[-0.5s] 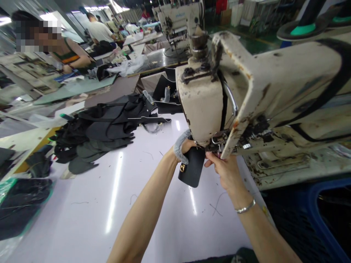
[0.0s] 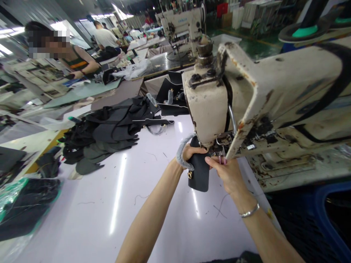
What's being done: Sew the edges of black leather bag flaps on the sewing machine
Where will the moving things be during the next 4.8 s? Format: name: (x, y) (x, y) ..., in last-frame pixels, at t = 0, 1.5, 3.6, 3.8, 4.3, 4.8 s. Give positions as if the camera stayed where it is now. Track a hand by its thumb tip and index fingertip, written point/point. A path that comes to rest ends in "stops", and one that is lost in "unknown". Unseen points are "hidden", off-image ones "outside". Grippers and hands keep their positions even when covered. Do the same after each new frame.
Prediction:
black leather flap with wrapped handle: (199, 164) (204, 166) (209, 163) (208, 162) (204, 157) (201, 150)
pink thread snips: (220, 159) (226, 159) hidden hidden (232, 160) (234, 167)
right hand: (206, 158)/(208, 165) (208, 157)/(211, 157) (223, 155)/(229, 162) (223, 157)/(230, 165) (218, 161)/(227, 170) (218, 168)/(222, 179)

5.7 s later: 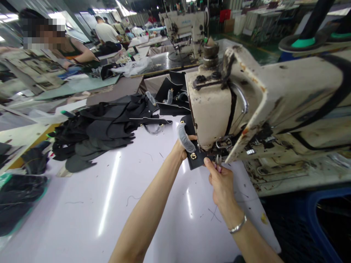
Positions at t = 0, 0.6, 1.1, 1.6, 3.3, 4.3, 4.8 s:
black leather flap with wrapped handle: (192, 144) (187, 145) (185, 173) (189, 175) (174, 167) (181, 163) (179, 166)
pink thread snips: (218, 165) (217, 164) (222, 166) (228, 168) (226, 171) (226, 166) (217, 165)
left hand: (198, 136)/(199, 134) (193, 137)/(192, 137) (192, 171)/(187, 168) (200, 186)/(196, 175) (203, 153)/(193, 155) (204, 151)/(199, 143) (207, 155)/(205, 159)
right hand: (205, 158)/(212, 173) (204, 155)/(214, 171) (211, 160)/(214, 166) (212, 165)/(220, 174) (212, 167)/(211, 176) (210, 156)/(210, 167) (207, 154)/(201, 164)

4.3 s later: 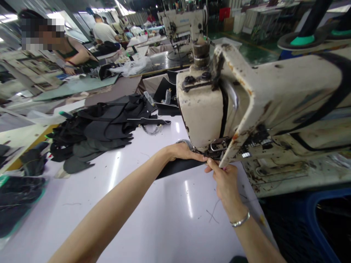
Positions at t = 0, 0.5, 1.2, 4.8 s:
black leather flap with wrapped handle: (178, 165) (176, 168) (189, 199) (185, 158)
pink thread snips: (224, 167) (215, 166) (217, 166) outside
left hand: (202, 152)/(197, 144) (205, 157)/(203, 160) (204, 154)/(206, 161) unknown
right hand: (208, 158)/(208, 169) (204, 155)/(199, 166) (205, 157)/(204, 167) outside

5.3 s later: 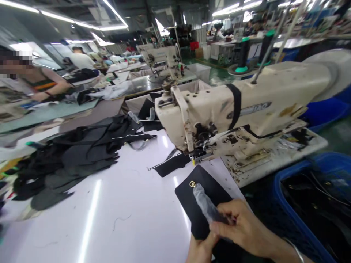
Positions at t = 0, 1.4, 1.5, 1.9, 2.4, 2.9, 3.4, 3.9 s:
black leather flap with wrapped handle: (206, 208) (174, 152) (174, 152) (174, 152) (173, 150) (172, 152) (169, 153) (167, 170)
pink thread snips: (230, 219) (203, 161) (203, 161) (202, 162) (199, 161) stops
left hand: (217, 224)/(210, 206) (175, 150)/(174, 145) (175, 150)/(175, 145) (176, 151)/(175, 146) (176, 149)/(174, 145) (175, 152)/(172, 148) (173, 153)/(171, 150) (171, 165)/(165, 162)
right hand: (210, 224)/(218, 233) (189, 161)/(190, 166) (189, 160)/(191, 166) (188, 160)/(191, 170) (186, 158)/(189, 170) (183, 157)/(194, 171) (185, 157)/(191, 169) (186, 158)/(192, 169)

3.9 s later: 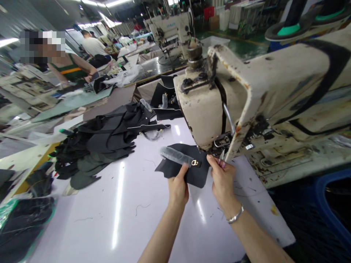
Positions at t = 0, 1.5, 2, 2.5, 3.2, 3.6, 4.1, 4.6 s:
black leather flap with wrapped handle: hidden hidden (185, 147) (183, 149) (150, 122) stops
black leather flap with wrapped handle: (184, 164) (200, 170) (195, 173) stops
pink thread snips: (222, 161) (233, 163) (198, 168) (196, 155) (236, 168) (236, 170) (234, 170) (235, 173)
left hand: (189, 161)/(182, 156) (193, 154)/(196, 145) (183, 146)/(186, 142) (180, 149)/(185, 147) (189, 164)/(192, 167) (218, 184)/(229, 182) (218, 174)/(221, 182) (217, 173)/(223, 183)
right hand: (207, 155)/(214, 167) (218, 158)/(221, 162) (196, 160)/(190, 162) (194, 151)/(192, 153) (225, 171)/(222, 172) (225, 169)/(229, 177) (221, 174)/(225, 182) (224, 176)/(225, 182)

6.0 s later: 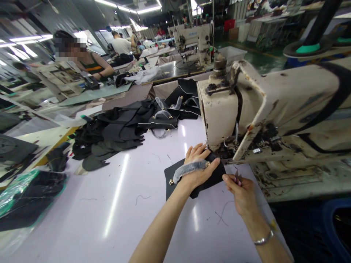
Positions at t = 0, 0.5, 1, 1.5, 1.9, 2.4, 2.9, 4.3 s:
black leather flap with wrapped handle: (194, 175) (192, 172) (192, 171) (191, 166) (188, 166) (186, 166) (189, 183) (227, 192)
pink thread snips: (237, 179) (237, 175) (235, 173) (230, 168) (229, 167) (225, 165) (224, 165) (233, 174)
right hand: (222, 176)/(228, 188) (221, 172)/(225, 185) (219, 169)/(224, 182) (217, 161)/(223, 174) (215, 157)/(218, 169) (212, 156)/(217, 170) (213, 157)/(217, 170) (217, 172)/(219, 175)

